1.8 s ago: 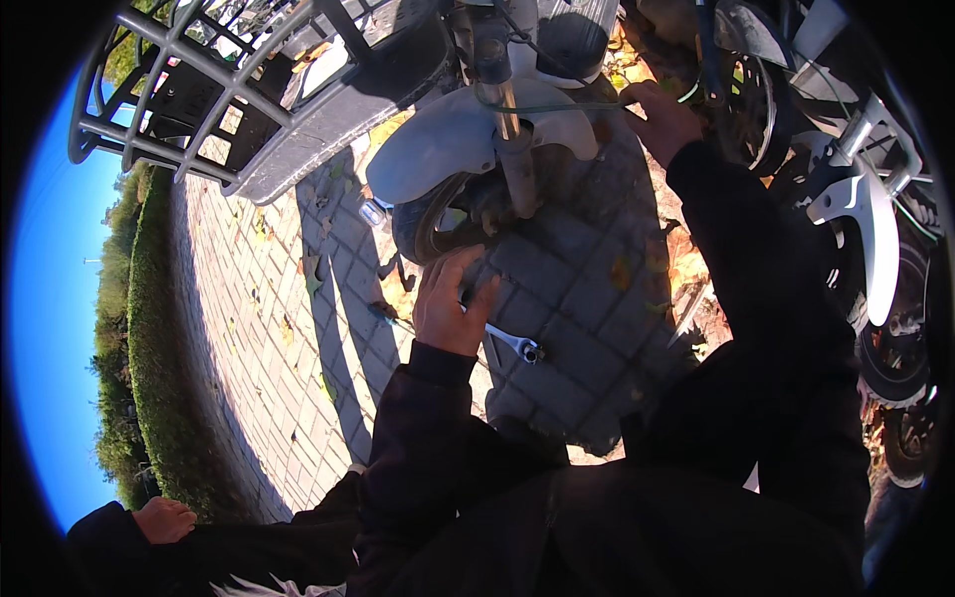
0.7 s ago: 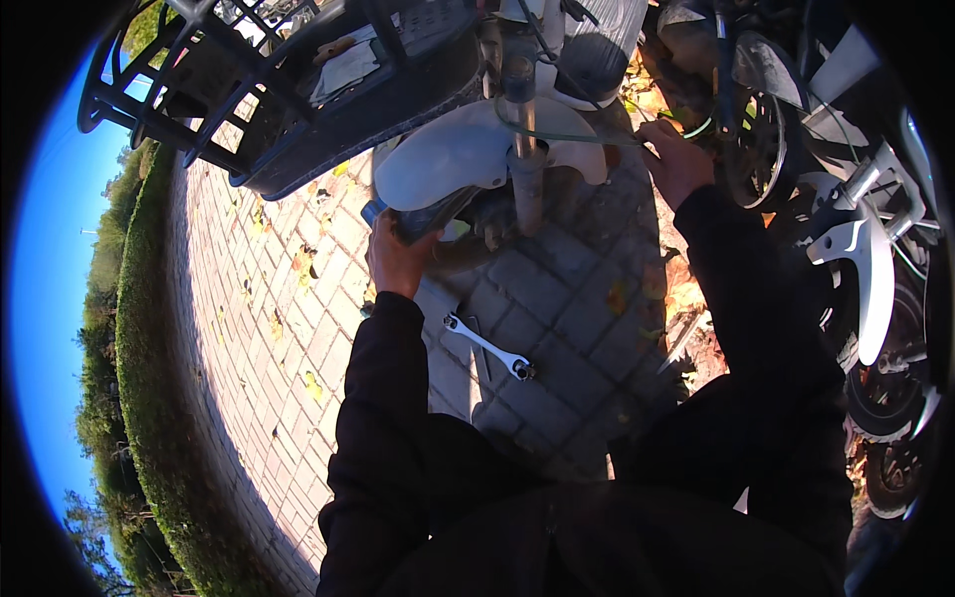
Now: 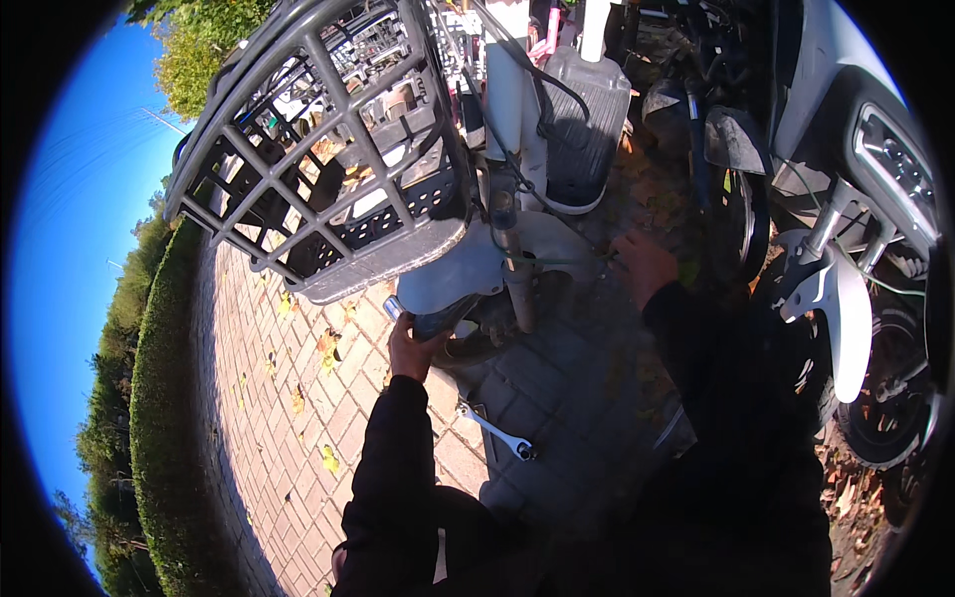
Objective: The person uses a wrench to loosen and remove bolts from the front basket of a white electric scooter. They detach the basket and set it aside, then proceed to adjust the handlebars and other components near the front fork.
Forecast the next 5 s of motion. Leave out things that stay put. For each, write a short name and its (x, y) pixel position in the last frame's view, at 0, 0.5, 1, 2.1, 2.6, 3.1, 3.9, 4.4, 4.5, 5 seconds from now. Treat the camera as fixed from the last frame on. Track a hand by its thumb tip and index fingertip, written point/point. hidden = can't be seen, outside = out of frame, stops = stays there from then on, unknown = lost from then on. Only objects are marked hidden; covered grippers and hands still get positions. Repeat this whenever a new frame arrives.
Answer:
white electric scooter with black basket: (477, 172) (513, 130) (516, 137) (508, 131) (514, 124) (520, 121) (531, 124) (536, 130) (533, 130) (552, 157)
left hand: (448, 335)/(424, 313) (456, 332)/(427, 310) (455, 333)/(426, 308) (457, 334)/(427, 309) (458, 334)/(427, 305) (460, 333)/(428, 306) (463, 334)/(433, 307) (460, 332)/(431, 304) (460, 332)/(429, 304) (390, 374)/(379, 360)
right hand: (615, 267)/(617, 252) (598, 227)/(604, 205) outside/(569, 5) outside outside outside outside outside outside (693, 121)/(681, 119)

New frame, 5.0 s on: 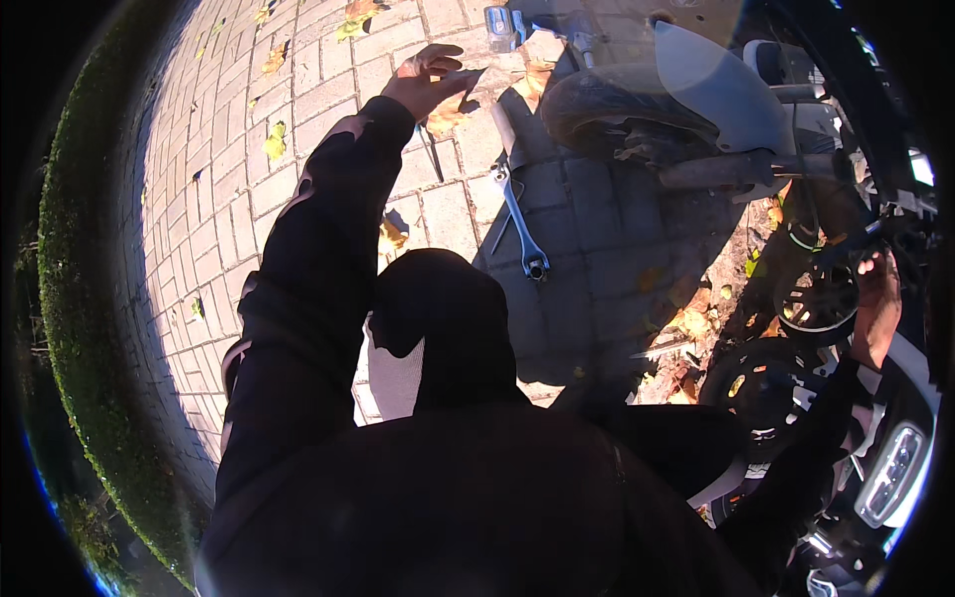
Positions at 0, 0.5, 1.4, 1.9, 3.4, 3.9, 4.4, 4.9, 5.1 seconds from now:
long silver hex key: (504, 224) (504, 225) (474, 210) (780, 246) hidden hidden hidden hidden hidden
white electric scooter with black basket: (791, 127) (791, 127) (791, 127) (791, 127) (866, 114) (880, 128) hidden hidden (906, 166)
left hand: (474, 82)/(460, 57) (499, 250)/(484, 243) (438, 214)/(434, 217) (730, 172)/(723, 179) outside outside/(756, 19) (916, 297)/(907, 264) unknown
right hand: (890, 267)/(884, 249) (522, 241)/(533, 234) (513, 222)/(525, 185) (809, 300)/(772, 290) unknown

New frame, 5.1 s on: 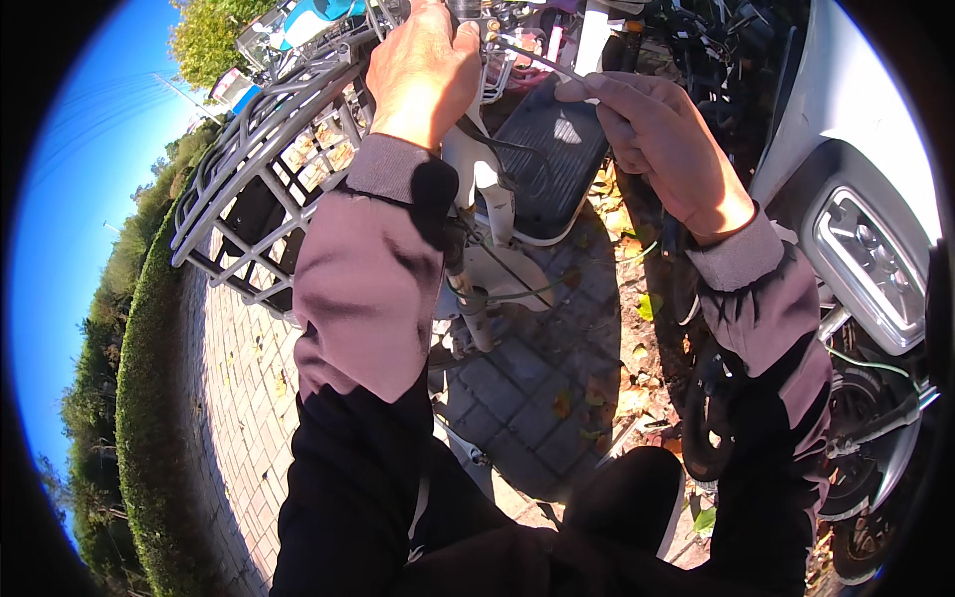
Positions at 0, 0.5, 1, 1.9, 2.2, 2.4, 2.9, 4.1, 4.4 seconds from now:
long silver hex key: (552, 67) (558, 57) (555, 55) (555, 59) (569, 56) (563, 59) (561, 36) (563, 82) (565, 73)
white electric scooter with black basket: (470, 172) (462, 161) (462, 166) (427, 163) (435, 171) (439, 162) (420, 159) (465, 169) (466, 166)
left hand: (466, 28)/(436, 9) (485, 17)/(475, 8) (490, 18)/(486, 11) (499, 26)/(478, 35) (524, 36)/(483, 14) (530, 37)/(487, 16) (502, 42)/(476, 27) (494, 47)/(472, 36) (490, 48)/(469, 34)
right hand: (600, 81)/(566, 97) (603, 65)/(565, 84) (600, 63)/(556, 81) (598, 82)/(584, 98) (593, 82)/(594, 78) (588, 81)/(579, 93) (627, 72)/(612, 42) (584, 99)/(557, 117) (594, 94)/(584, 92)

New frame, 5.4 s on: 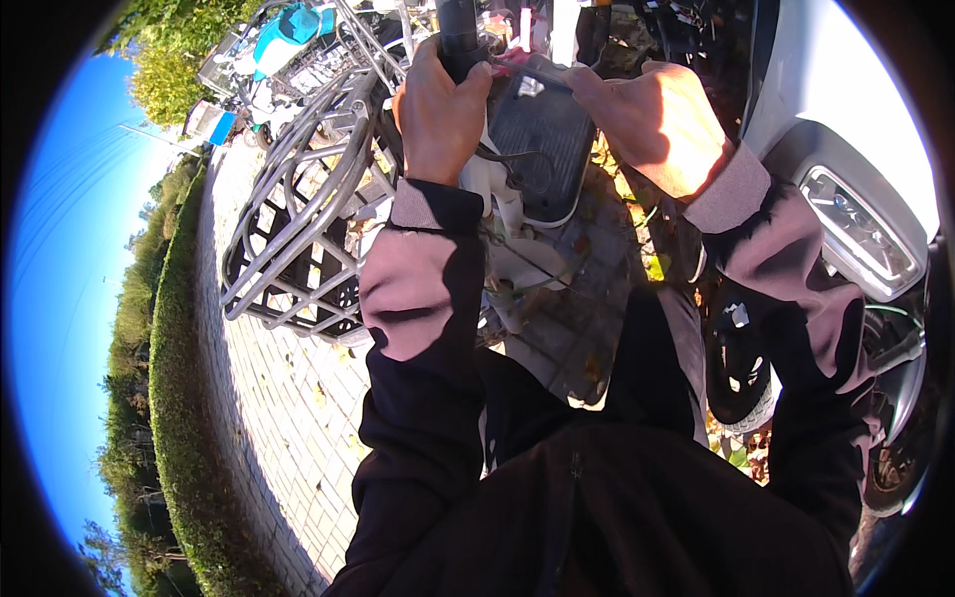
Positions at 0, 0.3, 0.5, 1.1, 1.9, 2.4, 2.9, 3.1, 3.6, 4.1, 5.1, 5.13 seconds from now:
long silver hex key: (552, 78) (567, 88) (553, 92) (548, 83) (569, 28) (492, 56) hidden hidden hidden hidden hidden hidden
left hand: (484, 67)/(463, 53) (485, 66)/(466, 56) (484, 67)/(465, 56) (486, 65)/(461, 52) (486, 57)/(451, 36) (467, 71)/(426, 26) (463, 69)/(429, 36) (466, 67)/(428, 29) (465, 66)/(443, 44) (464, 59)/(446, 39) stops
right hand: (583, 103)/(573, 77) (591, 88)/(568, 117) (587, 110)/(555, 120) (577, 104)/(569, 114) (595, 76)/(589, 84) (480, 67)/(473, 58) (482, 56)/(484, 70) (483, 50)/(487, 63) (481, 48)/(489, 68) (477, 48)/(476, 65) (485, 43)/(494, 68) (486, 43)/(495, 67)

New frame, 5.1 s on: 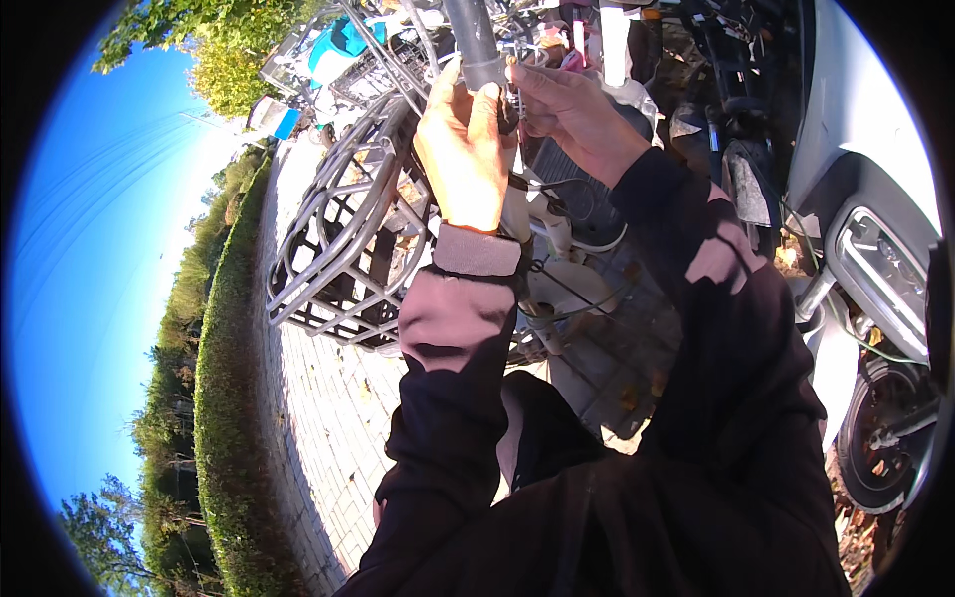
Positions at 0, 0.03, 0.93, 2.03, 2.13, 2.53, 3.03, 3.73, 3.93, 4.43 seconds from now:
long silver hex key: hidden hidden (510, 56) (514, 52) (513, 53) (569, 178) (581, 189) (604, 98) (610, 108) (584, 134)
left hand: (497, 87)/(475, 64) (497, 87)/(474, 64) (494, 86)/(483, 65) (487, 85)/(480, 61) (487, 83)/(479, 59) (477, 86)/(459, 57) (486, 90)/(457, 63) (505, 96)/(471, 54) (489, 91)/(471, 58) (480, 90)/(465, 65)
right hand: (516, 71)/(527, 96) (516, 71)/(527, 96) (515, 69)/(537, 98) (519, 66)/(528, 92) (525, 65)/(518, 86) (579, 191)/(569, 197) (599, 218)/(587, 225) (635, 138)/(613, 126) (644, 143)/(624, 133) (617, 162)/(596, 150)

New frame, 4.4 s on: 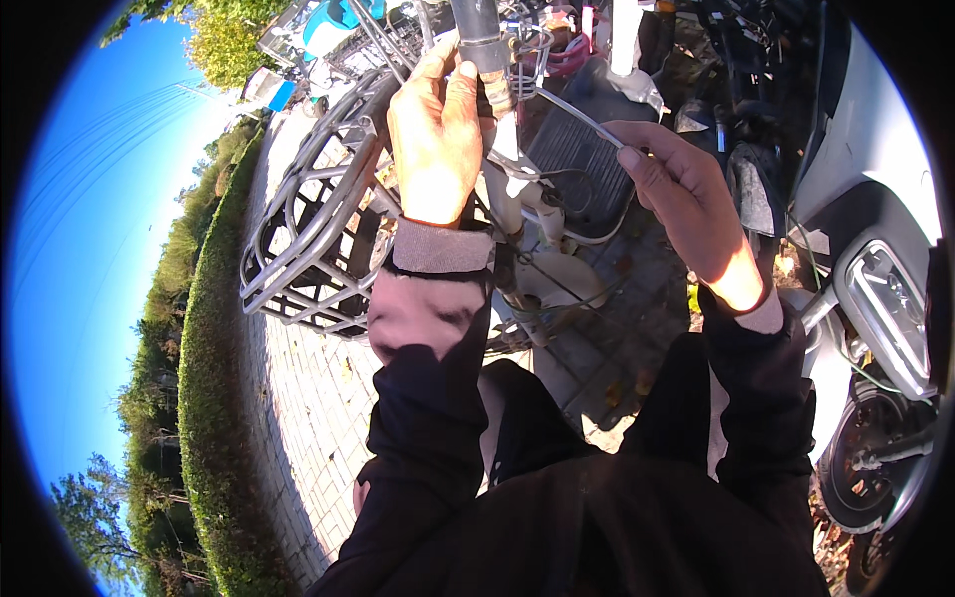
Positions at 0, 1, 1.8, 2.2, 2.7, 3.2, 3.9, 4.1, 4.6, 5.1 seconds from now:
long silver hex key: (591, 124) (621, 119) (619, 112) (616, 71) (599, 75) (634, 153) (658, 183) (675, 162) (653, 188) (653, 154)
white electric scooter with black basket: (500, 194) (504, 194) (508, 197) (503, 209) (503, 204) (480, 167) (479, 154) (482, 168) (477, 179) (467, 166)
left hand: (478, 67)/(464, 40) (479, 70)/(463, 43) (504, 69)/(482, 47) (510, 63)/(470, 43) (518, 61)/(489, 36) (520, 64)/(481, 37) (527, 62)/(488, 44) (524, 68)/(491, 52) (527, 63)/(487, 38) (523, 67)/(485, 45)
right hand: (625, 157)/(602, 142) (668, 156)/(633, 134) (631, 120)/(608, 130) (629, 77)/(607, 86) (592, 57)/(582, 74) (654, 99)/(647, 108) (718, 195)/(718, 227) (702, 180)/(710, 213) (704, 189)/(705, 171) (700, 212)/(674, 186)

